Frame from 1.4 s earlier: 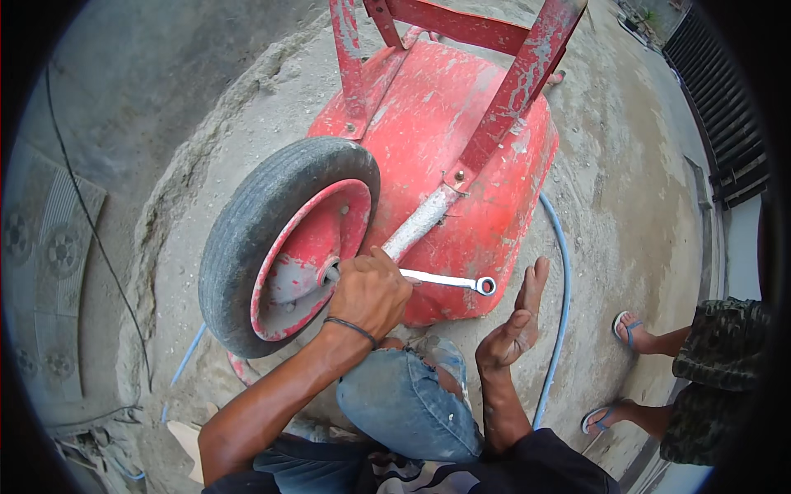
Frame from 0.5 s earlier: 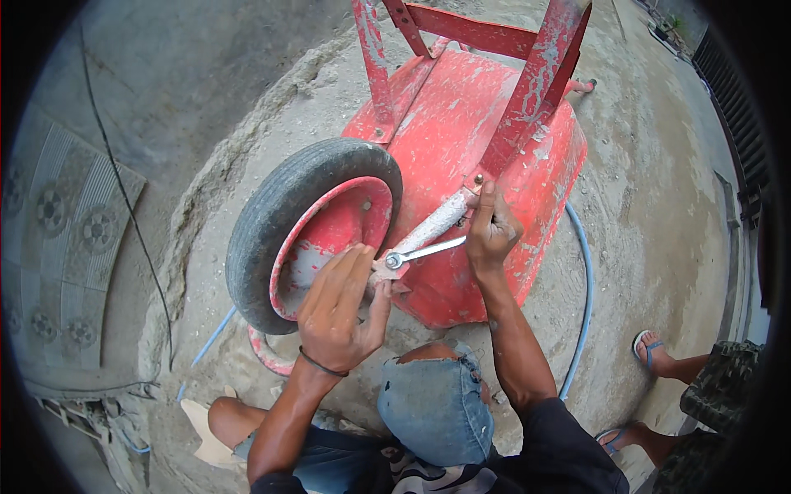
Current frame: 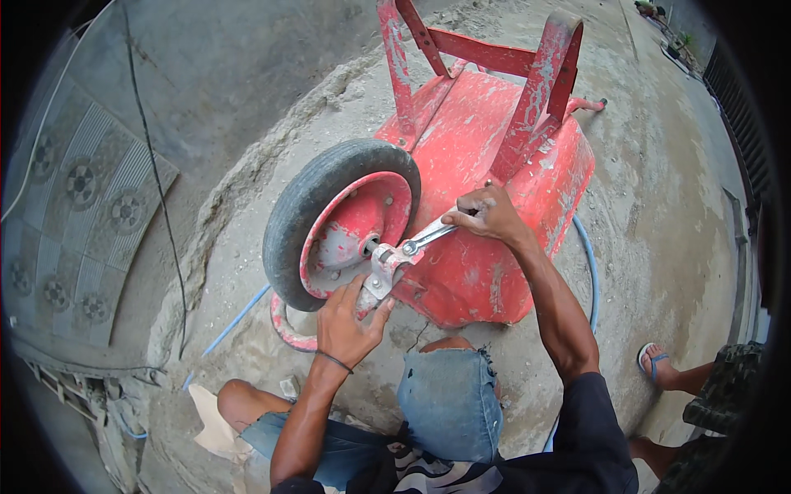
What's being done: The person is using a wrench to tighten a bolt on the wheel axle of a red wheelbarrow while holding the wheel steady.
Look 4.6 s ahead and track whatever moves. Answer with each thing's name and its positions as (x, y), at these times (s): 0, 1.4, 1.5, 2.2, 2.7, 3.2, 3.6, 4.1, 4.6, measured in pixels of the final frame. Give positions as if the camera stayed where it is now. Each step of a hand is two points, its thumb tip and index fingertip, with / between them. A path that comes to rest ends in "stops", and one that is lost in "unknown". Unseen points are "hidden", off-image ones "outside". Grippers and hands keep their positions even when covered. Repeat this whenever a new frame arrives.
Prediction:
silver combination wrench: (438, 231) (439, 281) (440, 282) (446, 276) (461, 269) (450, 224) (440, 227) (475, 292) (392, 357)
left hand: (383, 301)/(361, 278) (408, 268)/(414, 239) (409, 266)/(415, 239) (420, 272)/(426, 256) (421, 270)/(423, 257) (421, 259)/(418, 244) (417, 245)/(410, 244) (371, 287)/(373, 261) (378, 296)/(384, 280)
right hand: (450, 204)/(476, 210) (453, 303)/(456, 283) (451, 306)/(454, 286) (454, 285)/(459, 270) (560, 257)/(556, 231) (510, 167)/(478, 172) (444, 191)/(459, 201) (500, 308)/(507, 302) (386, 361)/(387, 362)

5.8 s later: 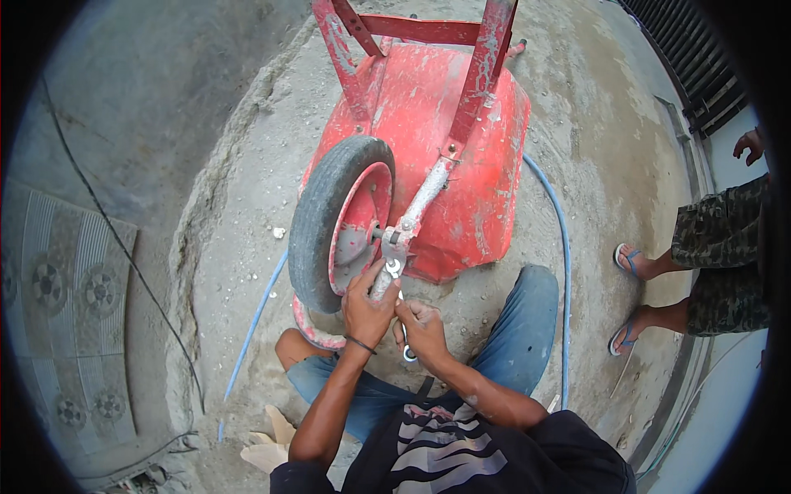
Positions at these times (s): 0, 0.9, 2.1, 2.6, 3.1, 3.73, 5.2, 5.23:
silver combination wrench: (402, 312) (412, 324) (382, 310) (416, 310) (403, 313) (381, 296) (415, 300) (414, 296)
left hand: (398, 285)/(384, 263) (399, 278)/(372, 258) (380, 297)/(377, 276) (365, 336)/(360, 308) (384, 291)/(377, 271) (387, 287)/(387, 266) (379, 279)/(379, 260) (380, 279)/(380, 261)
right hand: (399, 300)/(394, 321) (405, 312)/(417, 339) (378, 295)/(364, 307) (418, 294)/(412, 319) (397, 307)/(387, 326) (363, 315)/(354, 324) (411, 306)/(408, 324) (413, 306)/(414, 325)

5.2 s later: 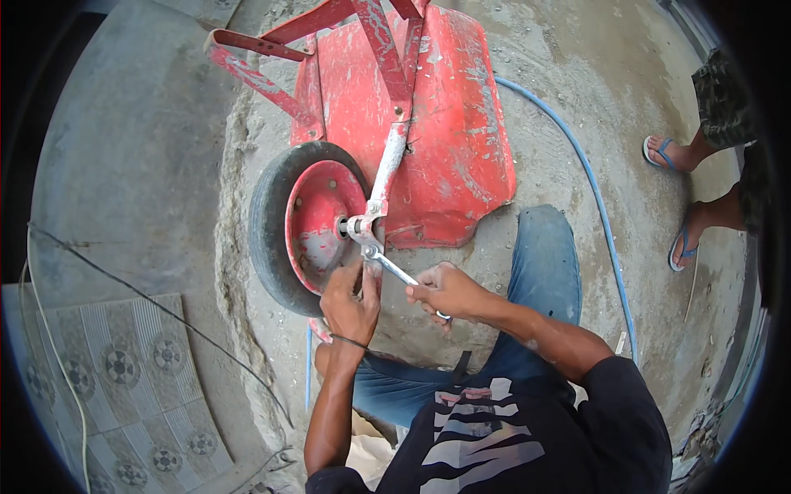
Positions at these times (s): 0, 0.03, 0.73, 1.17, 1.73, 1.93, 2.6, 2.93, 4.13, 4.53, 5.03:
silver combination wrench: (408, 279) (405, 276) (370, 308) (369, 288) (379, 287) (376, 296) (410, 280) (427, 276) (368, 289) (412, 283) (407, 287)
left hand: (363, 272)/(357, 253) (365, 271)/(359, 254) (369, 267)/(358, 251) (370, 263)/(357, 240) (370, 258)/(359, 260) (370, 255)/(356, 256) (361, 253)/(356, 243) (373, 254)/(369, 243) (370, 263)/(361, 249) (372, 256)/(363, 245) (364, 254)/(364, 243)
right hand: (404, 287)/(410, 305) (406, 287)/(416, 304) (366, 312)/(370, 322) (352, 318)/(355, 316) (380, 297)/(377, 300) (369, 322)/(372, 316) (424, 307)/(429, 316) (442, 300)/(446, 305) (357, 329)/(361, 334) (422, 302)/(425, 316) (419, 309)/(424, 324)

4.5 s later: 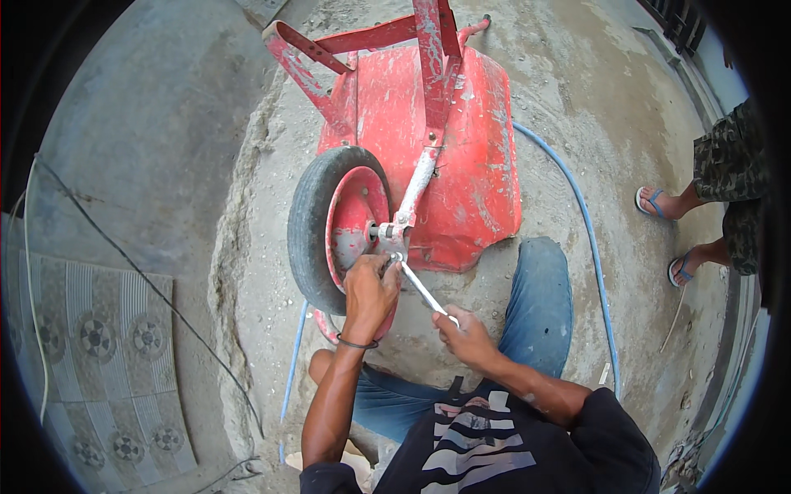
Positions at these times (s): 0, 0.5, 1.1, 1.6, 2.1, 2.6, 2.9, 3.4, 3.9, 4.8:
silver combination wrench: (426, 295) (421, 298) (415, 300) (383, 302) (427, 295) (456, 227) (446, 217) (430, 196) (446, 229) (412, 186)
left hand: (392, 265)/(385, 254) (384, 262)/(385, 252) (389, 265)/(385, 252) (385, 263)/(384, 253) (386, 264)/(384, 254) (391, 268)/(390, 260) (396, 266)/(384, 255) (405, 265)/(386, 258) stops
right hand: (434, 313)/(434, 328) (432, 319)/(432, 335) (420, 322)/(419, 335) (367, 327)/(363, 336) (441, 313)/(446, 328) (478, 231)/(487, 250) (466, 212)/(482, 227) (441, 184)/(452, 185) (457, 234)/(465, 236) (396, 129)/(419, 144)

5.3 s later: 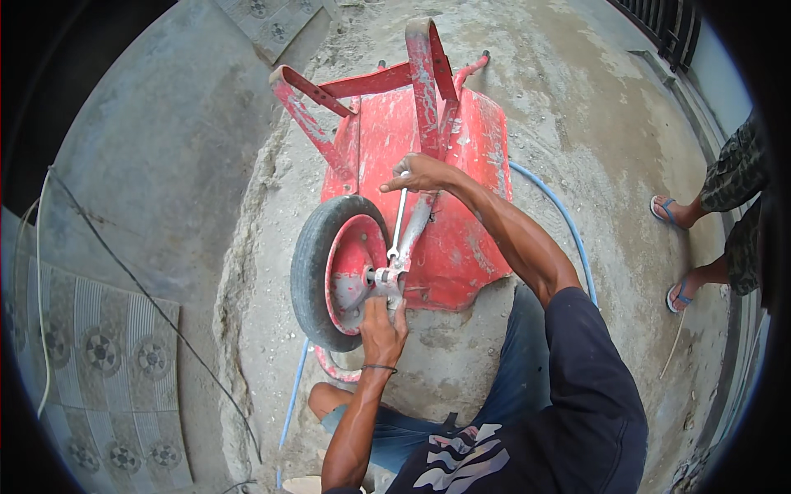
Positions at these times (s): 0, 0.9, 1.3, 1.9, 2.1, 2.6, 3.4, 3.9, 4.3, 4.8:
silver combination wrench: (400, 214) (441, 268) (440, 272) (436, 256) (436, 250) (397, 233) (447, 260) (442, 259) (443, 265) (430, 243)
right hand: (386, 191)/(409, 191) (458, 276)/(454, 264) (454, 281)/(452, 270) (446, 256)/(451, 251) (438, 214)/(464, 230) (354, 191)/(377, 201) (457, 270)/(461, 270) (456, 262)/(455, 251) (456, 271)/(456, 261) (441, 244)/(442, 235)

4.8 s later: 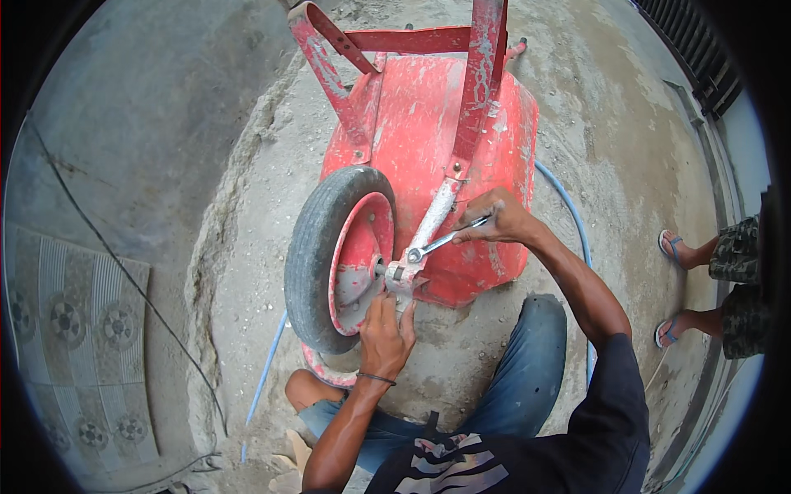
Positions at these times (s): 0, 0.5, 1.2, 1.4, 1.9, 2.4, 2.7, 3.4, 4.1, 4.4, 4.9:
silver combination wrench: (447, 238) (417, 215) (470, 263) (459, 268) (460, 261) (458, 254) (453, 282) (459, 261) (448, 244) (450, 240) (420, 222)
left hand: (410, 308)/(396, 296) (411, 307)/(397, 294) (411, 305)/(397, 296) (410, 306)/(398, 296) (410, 307)/(396, 295) (409, 308)/(396, 295) (410, 309)/(395, 297) (410, 309)/(395, 295) (406, 306)/(391, 292) (415, 274)/(410, 253) (415, 267)/(407, 254)
right hand: (460, 241)/(461, 231) (383, 173)/(409, 177) (481, 276)/(484, 261) (471, 278)/(472, 261) (474, 271)/(474, 254) (469, 267)/(467, 249) (464, 300)/(464, 284) (474, 271)/(470, 258) (463, 250)/(458, 237) (459, 222)/(456, 224) (415, 183)/(425, 193)

